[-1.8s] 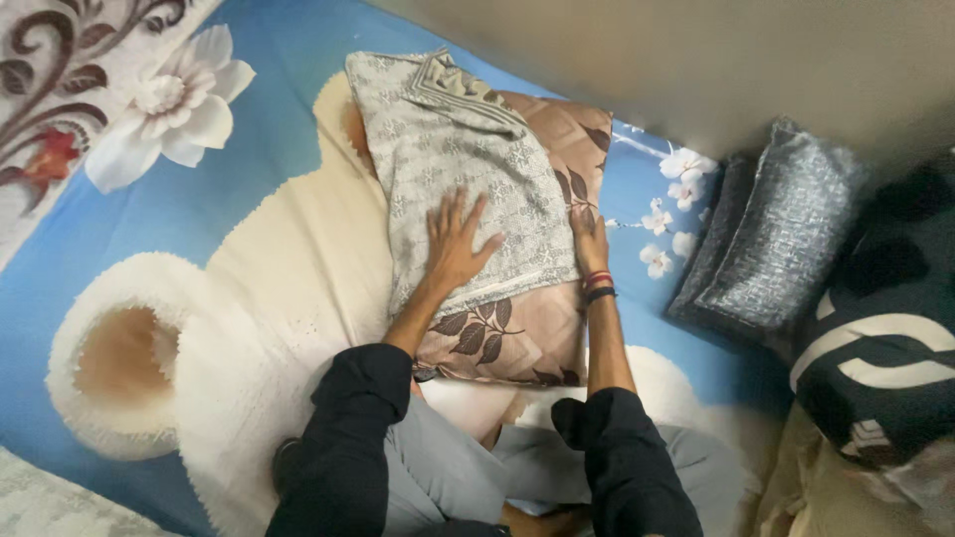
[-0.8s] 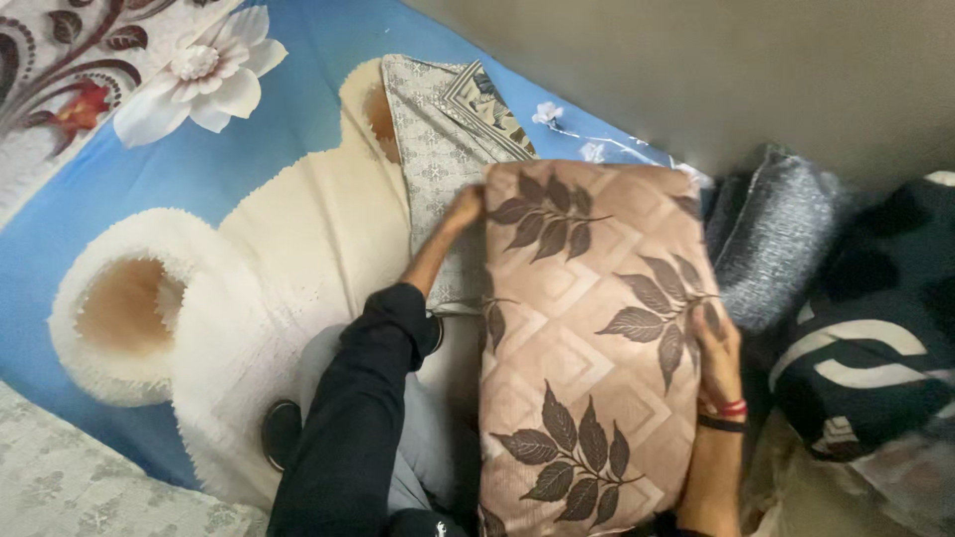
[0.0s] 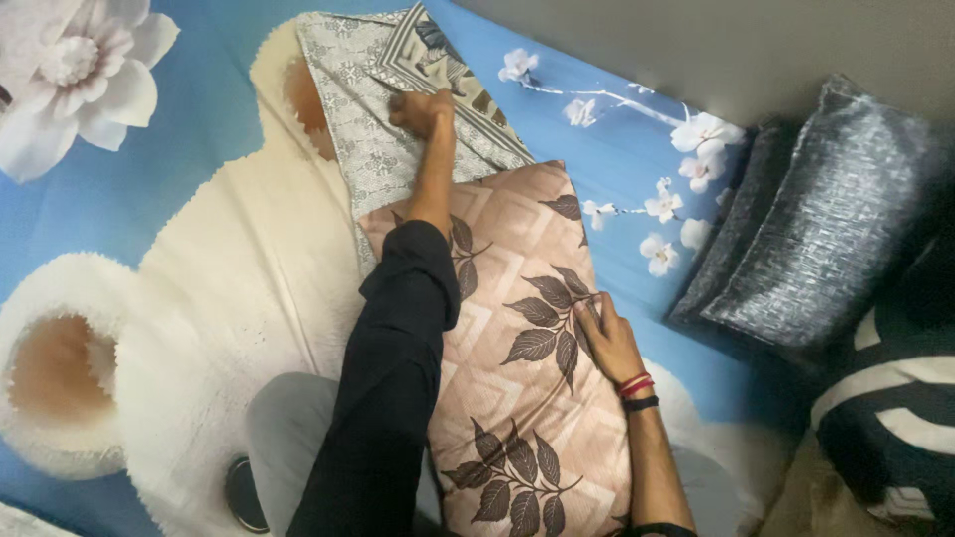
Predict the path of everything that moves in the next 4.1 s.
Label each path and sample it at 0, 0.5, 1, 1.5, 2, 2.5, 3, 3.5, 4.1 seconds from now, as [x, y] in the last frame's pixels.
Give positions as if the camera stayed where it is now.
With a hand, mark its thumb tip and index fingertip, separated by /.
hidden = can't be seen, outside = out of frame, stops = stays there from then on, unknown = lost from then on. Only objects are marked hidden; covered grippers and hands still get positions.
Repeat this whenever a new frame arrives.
brown leaf-print pillow: [515, 365] [521, 368] [518, 388] [532, 407] [502, 361] [502, 361] [523, 408] [506, 417] [525, 486]
grey-white patterned pillowcase: [406, 131] [423, 128] [452, 170] [452, 170] [463, 143] [456, 149] [456, 181] stops
left hand: [446, 93]/[409, 96] [530, 72]/[519, 51] [452, 271]/[431, 237] [422, 237]/[408, 226] [383, 128]/[366, 140] [362, 99]/[351, 105] [448, 341]/[416, 303] [436, 398]/[417, 363] [463, 295]/[470, 291]
right hand: [581, 309]/[593, 304] [575, 305]/[588, 296] [584, 316]/[595, 290] [605, 303]/[619, 303] [538, 136]/[549, 128] [547, 70]/[568, 52] [545, 344]/[556, 302] [535, 379]/[532, 377] [474, 345]/[484, 319]

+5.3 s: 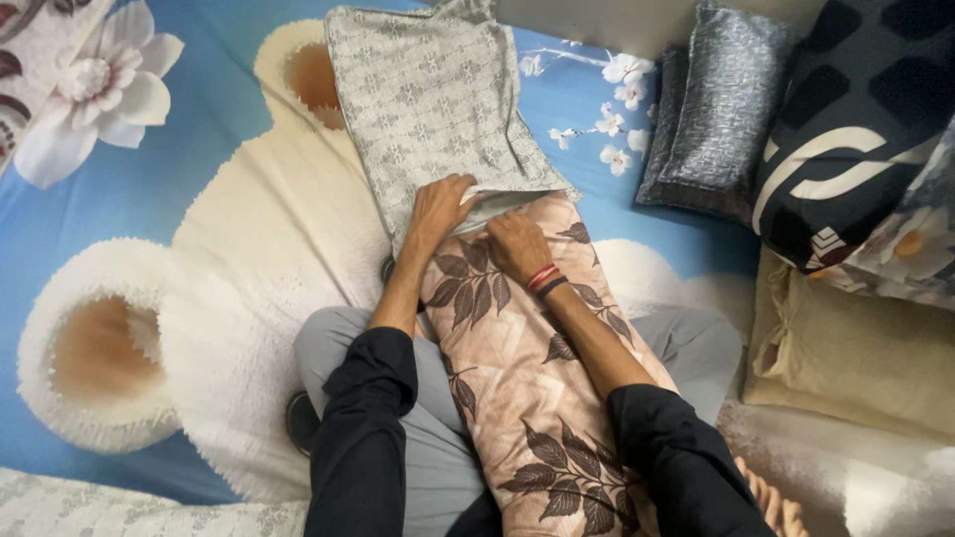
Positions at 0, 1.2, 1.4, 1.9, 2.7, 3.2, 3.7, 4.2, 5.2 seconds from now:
brown leaf-print pillow: [545, 373] [542, 353] [545, 355] [538, 369] [559, 367] [549, 367] [552, 366] [532, 341] [532, 341]
grey-white patterned pillowcase: [440, 119] [457, 117] [453, 118] [445, 128] [448, 135] [466, 135] [459, 145] [452, 140] [452, 137]
left hand: [481, 194]/[472, 182] [413, 225]/[415, 218] [424, 240]/[427, 231] [402, 257]/[400, 243] [554, 188]/[555, 183] [592, 223]/[585, 213] [548, 244]/[552, 227] [409, 278]/[411, 276] [471, 233]/[461, 228]
right hand: [487, 236]/[494, 235] [478, 231]/[474, 217] [464, 252]/[461, 234] [509, 273]/[505, 237] [576, 234]/[577, 217] [575, 228]/[581, 221] [583, 227]/[600, 216] [574, 220]/[581, 214] [593, 176]/[598, 176]

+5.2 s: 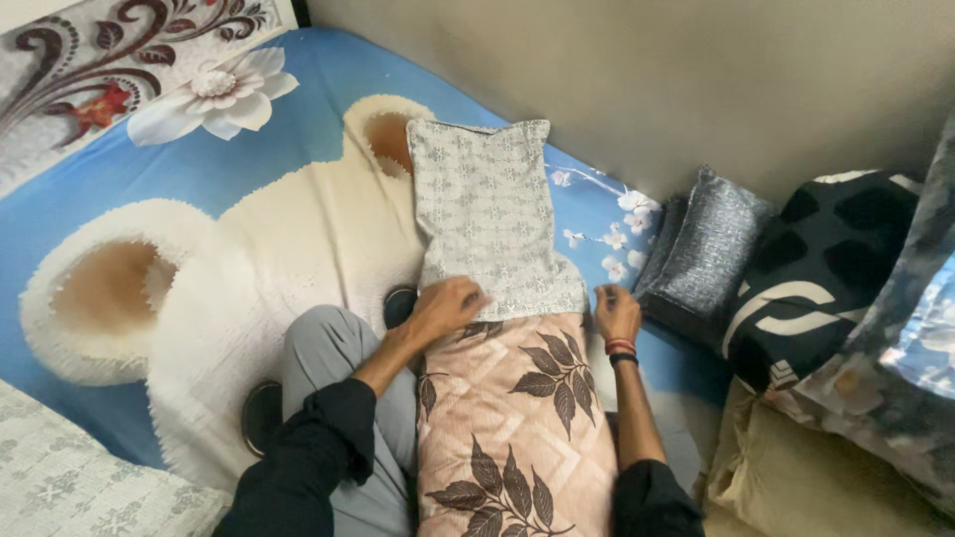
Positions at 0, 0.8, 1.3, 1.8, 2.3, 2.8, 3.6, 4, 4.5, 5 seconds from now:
brown leaf-print pillow: [510, 418] [510, 418] [495, 411] [500, 414] [500, 410] [499, 408] [502, 420] [503, 418] [489, 428] [486, 419]
grey-white patterned pillowcase: [489, 224] [497, 222] [490, 228] [490, 225] [491, 229] [499, 227] [510, 232] [503, 235] stops
left hand: [482, 298]/[474, 293] [429, 278]/[419, 270] [425, 298]/[417, 295] [437, 316]/[437, 305] [435, 317]/[437, 304] [434, 332]/[436, 313] [518, 313]/[521, 311] [573, 311]/[579, 308] [567, 330]/[577, 323] [507, 319]/[532, 307]
right hand: [597, 290]/[601, 292] [551, 294]/[555, 291] [497, 324]/[499, 317] [455, 345]/[462, 326] [460, 329]/[466, 317] [476, 307]/[475, 303] [562, 342]/[568, 331] [576, 347]/[573, 337] [566, 352]/[563, 348] [561, 350]/[557, 350]

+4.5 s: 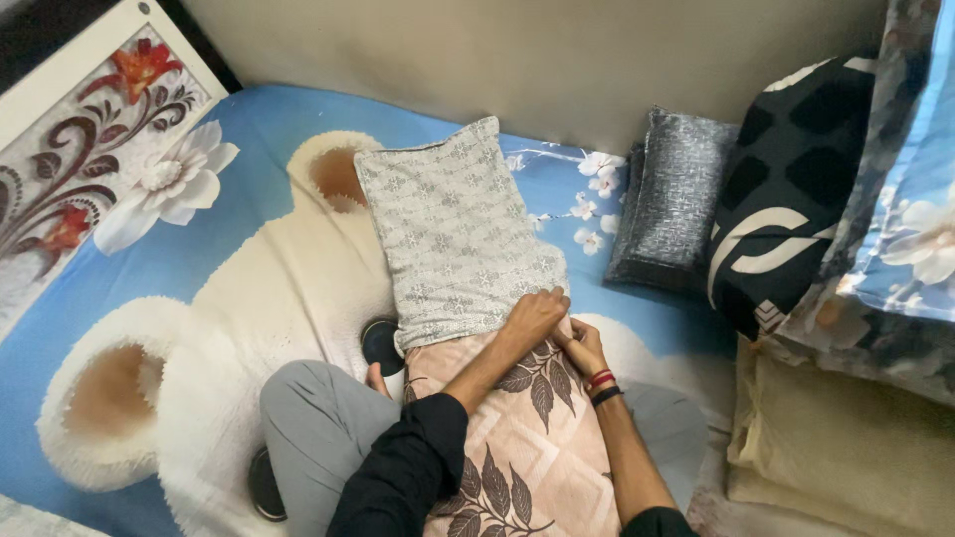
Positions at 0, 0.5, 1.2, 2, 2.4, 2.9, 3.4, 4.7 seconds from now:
brown leaf-print pillow: [507, 418] [502, 411] [510, 387] [511, 407] [511, 407] [511, 407] [511, 407] [522, 370]
grey-white patterned pillowcase: [454, 239] [456, 240] [461, 239] [463, 257] [457, 252] [465, 247] [470, 245] [464, 250]
left hand: [546, 309]/[555, 298] [480, 315]/[500, 298] [418, 347]/[407, 312] [408, 371]/[402, 371] [410, 328]/[406, 340] [403, 261]/[408, 289] [402, 183]/[400, 175] [405, 355]/[404, 320]
right hand: [553, 329]/[551, 325] [546, 329]/[545, 329] [556, 302]/[560, 306] [575, 339]/[577, 342] [550, 306]/[563, 327] [552, 250]/[557, 248] [523, 179]/[530, 169] [431, 349]/[430, 333]

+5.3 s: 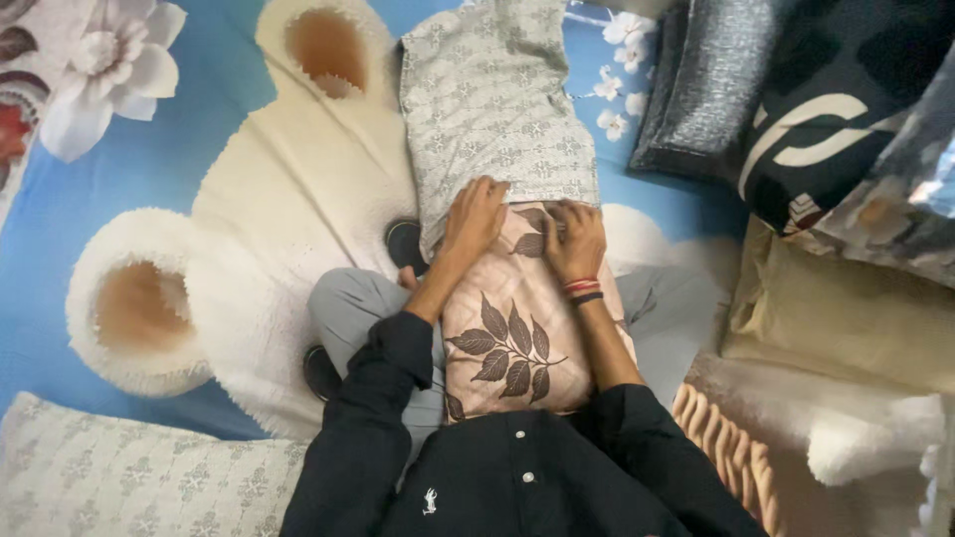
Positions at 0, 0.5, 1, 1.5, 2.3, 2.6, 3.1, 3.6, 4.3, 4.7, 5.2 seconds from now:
brown leaf-print pillow: [519, 246] [512, 266] [496, 260] [499, 261] [514, 208] [519, 208] [521, 203] [510, 222] [506, 228] [505, 232] [516, 219]
grey-white patterned pillowcase: [495, 116] [520, 130] [505, 121] [517, 128] [494, 104] [495, 112] [499, 107] [522, 110] [538, 116] [533, 125] [541, 119]
left hand: [502, 207]/[504, 185] [574, 223]/[583, 213] [603, 220]/[604, 210] [583, 231]/[596, 210] [413, 200]/[415, 198] [436, 225]/[425, 226] [443, 227]/[436, 211] [516, 233]/[505, 216] [595, 208]/[612, 179] [608, 213]/[611, 206] [488, 161]/[476, 142]
right hand: [545, 221]/[554, 209] [591, 223]/[607, 211] [585, 220]/[580, 220] [597, 223]/[598, 228] [453, 220]/[463, 215] [466, 218]/[465, 211] [504, 222]/[502, 205] [574, 197]/[575, 194] [604, 220]/[596, 222] [605, 224]/[602, 225] [632, 209]/[638, 211]

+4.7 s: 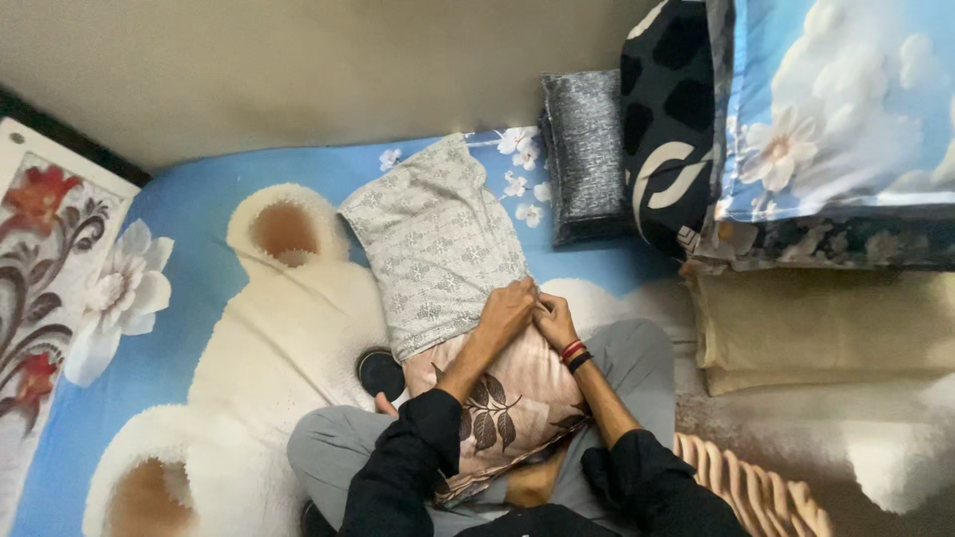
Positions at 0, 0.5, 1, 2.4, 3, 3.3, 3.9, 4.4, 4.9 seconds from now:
brown leaf-print pillow: [470, 331] [467, 320] [455, 330] [442, 302] [418, 289] [426, 291] [424, 283] [418, 281] [427, 282]
grey-white patterned pillowcase: [436, 246] [434, 243] [427, 251] [406, 235] [394, 227] [395, 228] [403, 220] [396, 218] [404, 223]
left hand: [525, 298]/[526, 291] [400, 290]/[386, 278] [391, 328]/[381, 333] [402, 338]/[396, 320] [379, 315]/[377, 293] [463, 261]/[471, 245] [477, 273]/[485, 256] [402, 289]/[413, 264] [377, 350]/[359, 332]
right hand: [531, 307]/[529, 308] [540, 290]/[550, 288] [508, 282]/[521, 294] [427, 314]/[430, 318] [442, 310]/[443, 300] [493, 285]/[499, 280] [491, 292]/[499, 304] [492, 288]/[503, 292] [502, 285]/[513, 287]

